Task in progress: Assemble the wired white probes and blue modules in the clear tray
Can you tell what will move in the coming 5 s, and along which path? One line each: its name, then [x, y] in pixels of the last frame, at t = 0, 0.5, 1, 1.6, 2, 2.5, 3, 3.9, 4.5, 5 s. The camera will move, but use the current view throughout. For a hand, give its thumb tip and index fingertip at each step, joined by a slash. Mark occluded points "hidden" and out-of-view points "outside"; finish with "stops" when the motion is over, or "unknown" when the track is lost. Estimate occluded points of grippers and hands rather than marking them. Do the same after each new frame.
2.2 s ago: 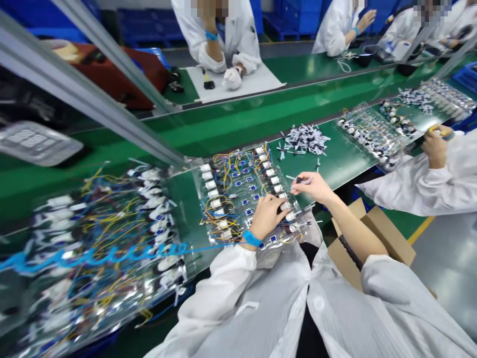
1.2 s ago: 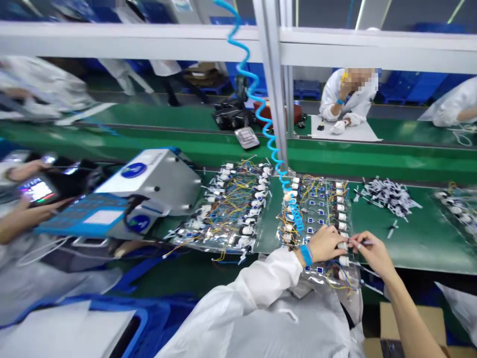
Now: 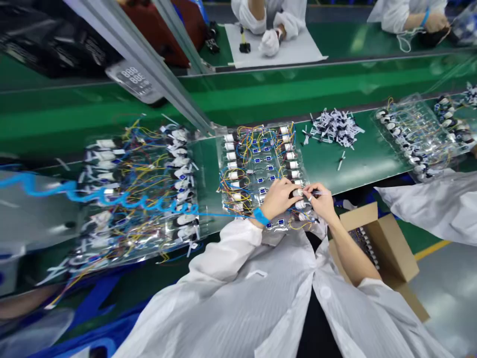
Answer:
black and white tube connector: [313, 193] [312, 195] [315, 193] [315, 192] [314, 204] stops
black and white tube connector: [341, 160] [341, 160] [341, 160] [341, 160] [341, 160] [345, 155] [323, 166] [309, 182] stops
left hand: [302, 196]/[300, 188] [302, 196]/[302, 191] [303, 196]/[301, 190] [303, 196]/[301, 190] [300, 187]/[299, 182] stops
right hand: [303, 190]/[308, 192] [302, 192]/[306, 196] [304, 193]/[308, 194] [301, 194]/[308, 193] [339, 161]/[342, 165] [348, 159]/[343, 155] [312, 168]/[317, 164] [299, 182]/[305, 182] stops

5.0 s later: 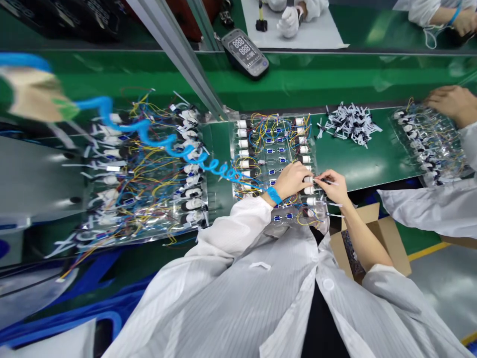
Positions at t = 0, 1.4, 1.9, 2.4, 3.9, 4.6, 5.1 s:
black and white tube connector: hidden [325, 141] [336, 152] [333, 165] [321, 166] stops
left hand: [312, 184]/[312, 178] [308, 171]/[312, 168] [308, 174]/[309, 166] [308, 173]/[309, 165] stops
right hand: [315, 180]/[319, 179] [321, 140]/[322, 144] [333, 155]/[333, 161] [337, 164]/[330, 164] [313, 164]/[319, 166] stops

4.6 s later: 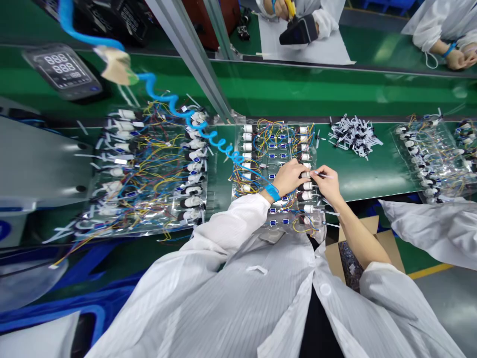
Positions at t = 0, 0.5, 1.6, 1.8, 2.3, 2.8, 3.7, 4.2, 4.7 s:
black and white tube connector: [319, 174] [320, 175] [320, 187] stops
black and white tube connector: hidden hidden [321, 137] [331, 132] [322, 155] [321, 163] [317, 167] [317, 169] [316, 177]
left hand: [310, 180]/[309, 174] [311, 180]/[309, 175] [306, 169]/[310, 167] [309, 170]/[310, 164] [310, 171]/[311, 163] [310, 170]/[310, 162] [310, 170]/[311, 164] [311, 171]/[311, 165] [309, 167]/[310, 164]
right hand: [311, 174]/[315, 176] [311, 175]/[316, 176] [324, 137]/[320, 140] [329, 136]/[326, 137] [313, 158]/[314, 157] [313, 164]/[315, 164] [310, 163]/[313, 166] [311, 166]/[314, 167] [320, 172]/[317, 163]

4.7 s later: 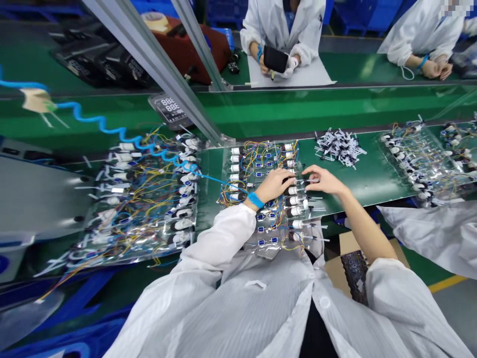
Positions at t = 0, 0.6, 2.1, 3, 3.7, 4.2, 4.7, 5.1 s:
black and white tube connector: hidden [315, 156] [306, 162] [303, 170] [303, 169] [303, 180] stops
black and white tube connector: hidden hidden hidden hidden hidden hidden [323, 158] [324, 173]
left hand: [295, 180]/[297, 177] [294, 175]/[294, 171] [295, 174]/[295, 167] [295, 174]/[295, 168] [295, 175]/[296, 169] [293, 170]/[294, 168] [295, 165]/[294, 164] [291, 165]/[293, 161]
right hand: [305, 184]/[303, 176] [315, 157]/[314, 159] [296, 165]/[303, 164] [293, 169]/[300, 173] [294, 171]/[300, 172] [313, 169]/[311, 166] [323, 160]/[324, 161] [327, 175]/[324, 173]

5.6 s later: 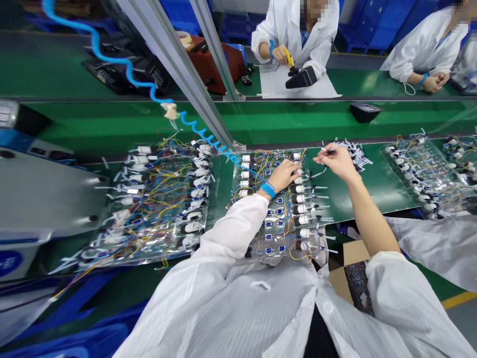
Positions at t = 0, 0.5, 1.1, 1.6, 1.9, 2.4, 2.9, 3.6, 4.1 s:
black and white tube connector: [326, 153] [312, 166] [310, 168] [308, 169] [310, 169] [310, 169] [310, 174] [308, 183] [308, 183]
black and white tube connector: hidden hidden hidden hidden hidden hidden hidden [325, 167] [321, 149]
right hand: [317, 157]/[322, 154] [303, 167]/[309, 168] [302, 166]/[308, 168] [300, 168]/[305, 170] [303, 169]/[308, 170] [302, 169]/[306, 170] [304, 174]/[305, 174] [321, 168]/[328, 173] [322, 153]/[324, 157]

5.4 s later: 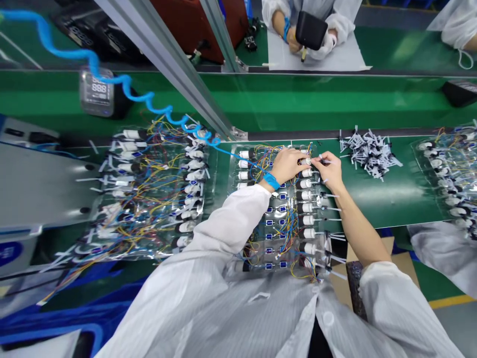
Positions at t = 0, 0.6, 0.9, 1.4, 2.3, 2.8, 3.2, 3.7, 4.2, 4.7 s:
black and white tube connector: [321, 161] [319, 161] [320, 161] [319, 161] [319, 172] [319, 172] [319, 172] [319, 172] [319, 172] hidden
black and white tube connector: hidden hidden hidden hidden [345, 150] [350, 140] [324, 141] [322, 152] stops
left hand: [310, 167]/[309, 159] [310, 166]/[310, 159] [311, 165]/[311, 159] [312, 167]/[310, 159] [307, 159]/[309, 153] stops
right hand: [311, 160]/[316, 162] [311, 161]/[314, 162] [312, 161]/[316, 161] [311, 163]/[314, 162] [346, 157]/[343, 155] [348, 147]/[351, 144] [310, 143]/[319, 142] [312, 151]/[319, 152] stops

